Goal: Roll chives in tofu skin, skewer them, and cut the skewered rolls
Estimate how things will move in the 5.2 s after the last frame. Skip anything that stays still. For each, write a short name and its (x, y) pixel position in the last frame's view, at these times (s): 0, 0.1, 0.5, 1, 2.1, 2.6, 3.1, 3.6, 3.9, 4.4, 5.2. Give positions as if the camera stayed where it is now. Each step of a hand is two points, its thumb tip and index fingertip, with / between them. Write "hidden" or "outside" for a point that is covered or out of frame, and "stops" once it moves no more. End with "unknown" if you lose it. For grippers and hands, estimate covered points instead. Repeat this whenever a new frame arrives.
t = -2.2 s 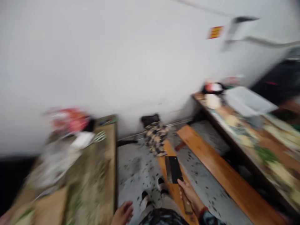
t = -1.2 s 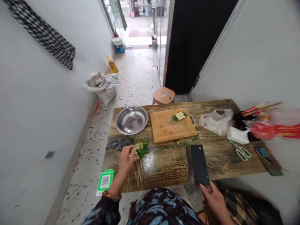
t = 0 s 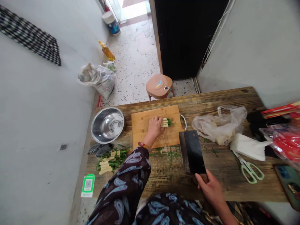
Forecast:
black cleaver with wooden handle: (193, 154) (190, 151) (174, 141) (166, 138) (166, 137) (165, 137) (164, 136) (164, 131) (184, 132) (187, 142) (168, 140)
skewered tofu skin chive rolls: (164, 122) (160, 128) (157, 132) (156, 133) (156, 132) (156, 132) (156, 132) (156, 132) (157, 133) (157, 134) (149, 140)
left hand: (163, 128)/(163, 120) (160, 133)/(160, 125) (164, 142)/(160, 129) (165, 143)/(160, 129) (162, 141)/(160, 130) unknown
right hand: (197, 174)/(199, 176) (192, 172)/(195, 175) (175, 161)/(177, 156) (169, 157)/(170, 150) (168, 156)/(169, 149) (167, 156)/(169, 150) (166, 155)/(168, 149) (166, 148)/(168, 146) (181, 152)/(184, 154) (186, 164)/(188, 164) (178, 159)/(177, 150)

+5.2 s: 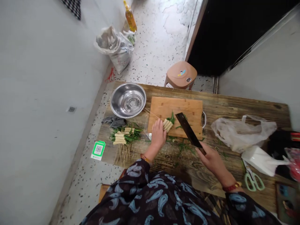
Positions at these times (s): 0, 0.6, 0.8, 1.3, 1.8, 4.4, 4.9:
black cleaver with wooden handle: (188, 131) (177, 125) (176, 124) (175, 124) (173, 121) outside outside
pile of chive trimmings: (184, 119) (184, 119) (184, 119) (184, 119) (184, 119) outside hidden
right hand: (197, 150)/(195, 142) (189, 139)/(186, 132) (188, 139)/(185, 133) (187, 136)/(185, 133) (183, 134)/(183, 133) outside outside

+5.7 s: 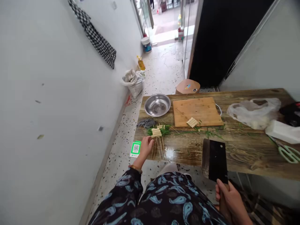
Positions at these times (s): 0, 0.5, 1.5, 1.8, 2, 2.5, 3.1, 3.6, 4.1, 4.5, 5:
black cleaver with wooden handle: (216, 162) (204, 139) (236, 124) (240, 127) (236, 125) (237, 124) (232, 123) (242, 129) (245, 132) (230, 123) (206, 113)
skewered tofu skin chive rolls: (192, 122) (192, 122) (192, 122) (192, 122) (191, 121) (191, 118) (159, 105) stops
skewered tofu skin chive rolls: (157, 133) (157, 132) (203, 122) (209, 134) (209, 134) (209, 134) (209, 134) (209, 133) (208, 135) (194, 115) (192, 112)
left hand: (154, 140)/(153, 137) (155, 133)/(156, 130) (206, 120)/(203, 121) (203, 132)/(203, 128) (193, 120)/(194, 118) (189, 113)/(188, 113) (157, 107)/(156, 107) (208, 132)/(203, 127) (206, 138)/(208, 129) (193, 119)/(194, 112) (196, 119)/(193, 110)
right hand: (216, 180)/(218, 189) (204, 151)/(207, 158) (244, 135)/(245, 142) (247, 137)/(249, 144) (243, 135)/(245, 142) (243, 135)/(244, 141) (236, 133)/(239, 140) (247, 141)/(248, 148) (252, 143)/(253, 151) (238, 135)/(241, 142) (213, 122)/(212, 124)

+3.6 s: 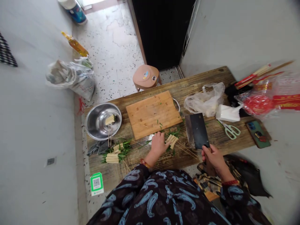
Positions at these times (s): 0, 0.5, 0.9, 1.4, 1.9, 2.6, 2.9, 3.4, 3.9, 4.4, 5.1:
black cleaver with wooden handle: (197, 132) (200, 133) (187, 129) (162, 124) (158, 122) (156, 124) (156, 123) (157, 119) (184, 122) (171, 126) (167, 124)
skewered tofu skin chive rolls: (172, 141) (172, 141) (152, 126) (149, 123) (149, 123) (148, 124) (148, 123) (148, 124) (149, 123) (140, 134) (146, 127)
left hand: (170, 142)/(164, 137) (170, 147)/(170, 137) (151, 133)/(150, 123) (156, 131)/(149, 120) (160, 132)/(151, 121) (159, 132)/(150, 121) (159, 132)/(150, 121) (155, 132)/(150, 122) (161, 131)/(162, 131) (148, 117)/(142, 123) (136, 119)/(133, 117)
right hand: (202, 147)/(204, 152) (206, 147)/(207, 153) (194, 144)/(197, 149) (170, 136)/(170, 135) (165, 135)/(166, 132) (163, 137)/(164, 133) (162, 137)/(164, 134) (163, 130)/(165, 131) (186, 137)/(187, 139) (178, 141)/(178, 142) (173, 137)/(175, 139)

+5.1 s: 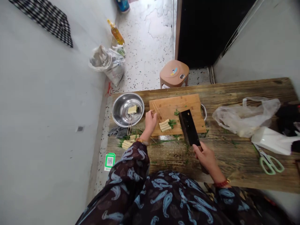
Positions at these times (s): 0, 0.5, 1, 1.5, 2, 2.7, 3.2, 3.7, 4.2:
black cleaver with wooden handle: (189, 129) (175, 128) (174, 128) (171, 126) (189, 121) (187, 129) (186, 135) (180, 132) (203, 130)
skewered tofu skin chive rolls: (127, 144) (127, 144) (127, 144) (127, 144) (127, 144) (128, 149) (129, 149) (122, 153) (174, 123)
left hand: (157, 115)/(155, 112) (170, 136)/(166, 123) (171, 137)/(166, 123) (170, 137)/(165, 123) (168, 138)/(164, 124) (121, 149)/(122, 144) (126, 151)/(130, 146) (122, 152)/(123, 150) (175, 121)/(173, 121)
right hand: (193, 146)/(194, 148) (180, 145)/(181, 143) (178, 143)/(180, 141) (175, 142)/(177, 141) (189, 138)/(190, 142) unknown

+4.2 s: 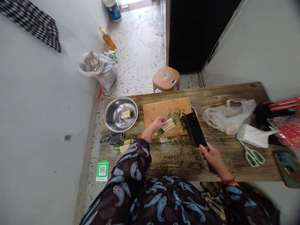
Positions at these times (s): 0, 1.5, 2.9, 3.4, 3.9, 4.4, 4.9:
black cleaver with wooden handle: (195, 131) (178, 129) (209, 133) (206, 134) (187, 132) (180, 129) (178, 128)
left hand: (169, 124)/(167, 124) (172, 138)/(168, 124) (180, 137)/(179, 137) (173, 116)/(169, 120) (162, 116)/(161, 112) (171, 138)/(169, 124) (172, 138)/(169, 125)
right hand: (200, 146)/(202, 151) (185, 144)/(186, 141) (212, 153)/(210, 154) (209, 154)/(208, 155) (193, 149)/(193, 149) (185, 145)/(186, 145) (183, 143)/(184, 141)

